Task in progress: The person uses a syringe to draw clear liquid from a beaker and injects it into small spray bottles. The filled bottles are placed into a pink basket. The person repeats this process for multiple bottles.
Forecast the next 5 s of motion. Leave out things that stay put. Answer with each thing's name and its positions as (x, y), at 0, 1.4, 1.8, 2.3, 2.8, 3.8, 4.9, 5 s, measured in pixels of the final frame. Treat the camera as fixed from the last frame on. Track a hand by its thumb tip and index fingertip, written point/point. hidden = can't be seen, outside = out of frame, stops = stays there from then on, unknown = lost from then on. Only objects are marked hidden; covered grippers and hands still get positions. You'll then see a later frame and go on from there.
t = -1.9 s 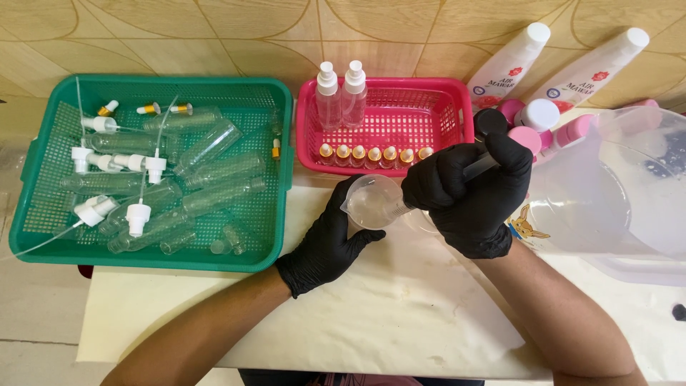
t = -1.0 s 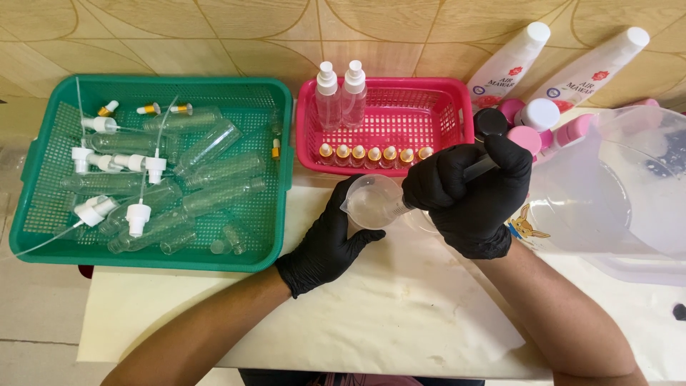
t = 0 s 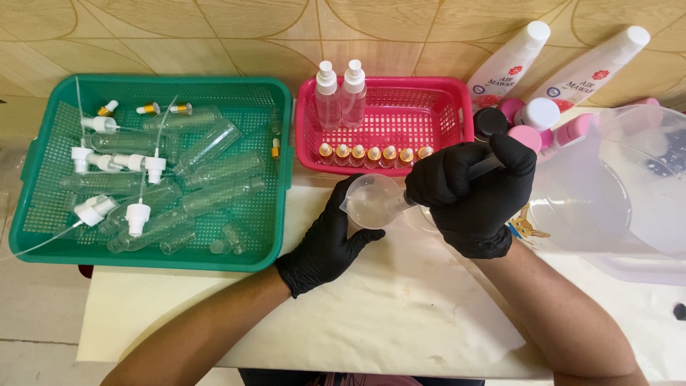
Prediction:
clear plastic syringe: (448, 183) (434, 162) (447, 184) (448, 184) (447, 187) (448, 186) stops
left hand: (383, 229)/(366, 176) (385, 230)/(367, 180) (383, 230)/(367, 177) (382, 230)/(363, 177) (382, 230)/(366, 178) (386, 227)/(367, 173) (388, 233)/(363, 174) (378, 216)/(358, 165)
right hand: (493, 141)/(476, 181) (485, 123)/(437, 147) (507, 139)/(478, 140) (501, 138)/(477, 143) (503, 149)/(475, 193) (513, 151)/(468, 196) (519, 146)/(468, 186) (516, 144)/(470, 187)

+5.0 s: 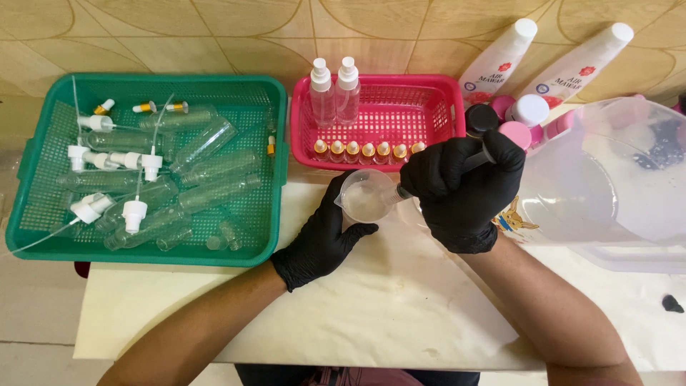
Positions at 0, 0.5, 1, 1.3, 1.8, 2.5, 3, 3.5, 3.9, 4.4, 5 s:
clear plastic syringe: (438, 177) (435, 180) (437, 181) (438, 180) (439, 186) (437, 182) (436, 180) (435, 180) (419, 150) (439, 174) (433, 179)
left hand: (372, 213)/(352, 164) (375, 218)/(356, 172) (388, 228)/(361, 178) (387, 225)/(357, 174) (381, 231)/(362, 181) (382, 225)/(360, 175) (383, 225)/(359, 175) (376, 227)/(355, 175) stops
right hand: (502, 140)/(459, 182) (493, 139)/(460, 187) (490, 142)/(461, 187) (493, 140)/(459, 188) (502, 132)/(474, 173) (492, 140)/(465, 180) (489, 141)/(463, 178) (490, 144)/(460, 177) (449, 137)/(420, 142) (499, 126)/(458, 186) (473, 142)/(451, 190)

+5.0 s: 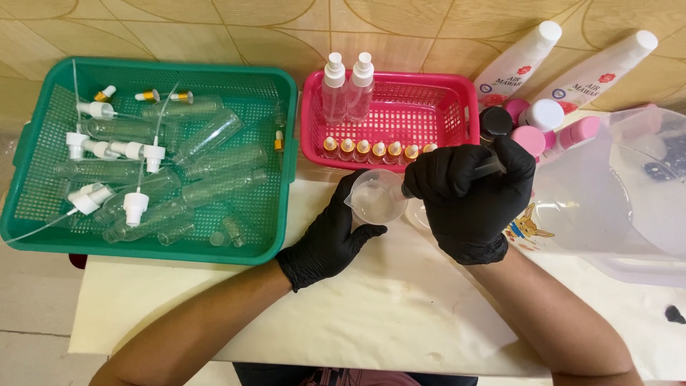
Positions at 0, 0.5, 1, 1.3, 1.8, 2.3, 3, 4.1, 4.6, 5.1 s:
clear plastic syringe: (450, 179) (446, 179) (445, 179) (442, 178) (440, 178) (438, 179) (436, 179) (432, 182) (430, 182) (423, 186)
right hand: (495, 142)/(468, 191) (489, 142)/(465, 192) (490, 140)/(464, 192) (515, 150)/(459, 179) (507, 144)/(459, 180) (499, 144)/(458, 185) (492, 143)/(455, 181) (472, 135)/(452, 158) (468, 131)/(448, 158) (463, 140)/(442, 153)

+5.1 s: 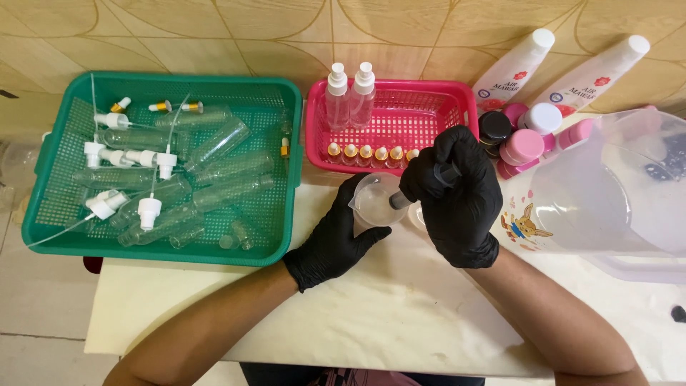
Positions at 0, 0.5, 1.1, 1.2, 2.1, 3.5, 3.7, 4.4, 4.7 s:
clear plastic syringe: (423, 187) (427, 190) (435, 167) (424, 167) (400, 174) (405, 178) (399, 189) (419, 170) (418, 167)
right hand: (461, 142)/(441, 155) (465, 161)/(447, 159) (485, 148)/(460, 138) (428, 149)/(417, 140) (396, 161)/(378, 141) (398, 159)/(374, 144) (401, 158)/(376, 146) (455, 134)/(428, 143) (432, 141)/(418, 146)

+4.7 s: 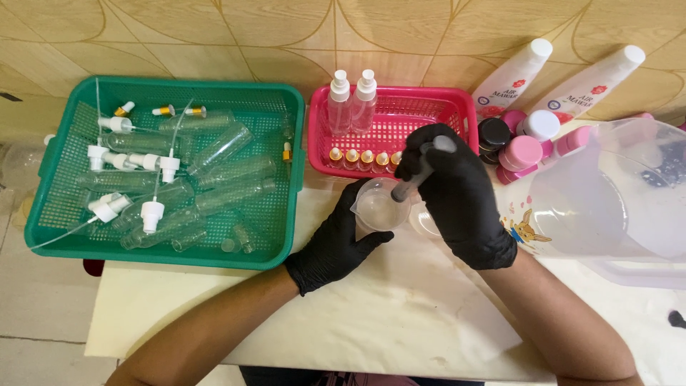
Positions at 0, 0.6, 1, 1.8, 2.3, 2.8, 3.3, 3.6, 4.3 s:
clear plastic syringe: (419, 173) (400, 183) (443, 189) (657, 182) (659, 178) (651, 175) (640, 174) (649, 174) (664, 169)
left hand: (391, 234)/(373, 180) (390, 231)/(367, 178) (381, 234)/(348, 180) (566, 191)/(594, 168) (668, 230)/outside (656, 189)/(645, 174) (625, 194)/(616, 181) (627, 195)/(626, 180) (620, 201)/(620, 165)
right hand: (433, 148)/(418, 152) (381, 158)/(376, 135) (435, 188)/(417, 139) (663, 174)/outside (647, 167)/(666, 180) (649, 166)/(673, 161) (645, 171)/(667, 148) (653, 161)/outside (685, 153)/outside

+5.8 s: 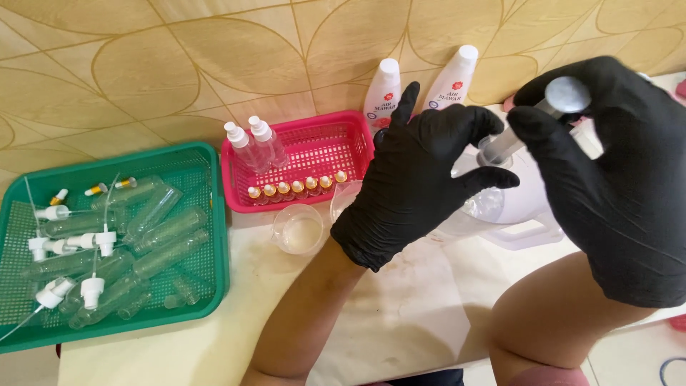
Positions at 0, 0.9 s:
clear plastic syringe: (517, 132) (534, 139)
left hand: (518, 178)/(495, 140) (468, 122)/(461, 110)
right hand: (523, 101)/(531, 103) (576, 117)/(584, 101)

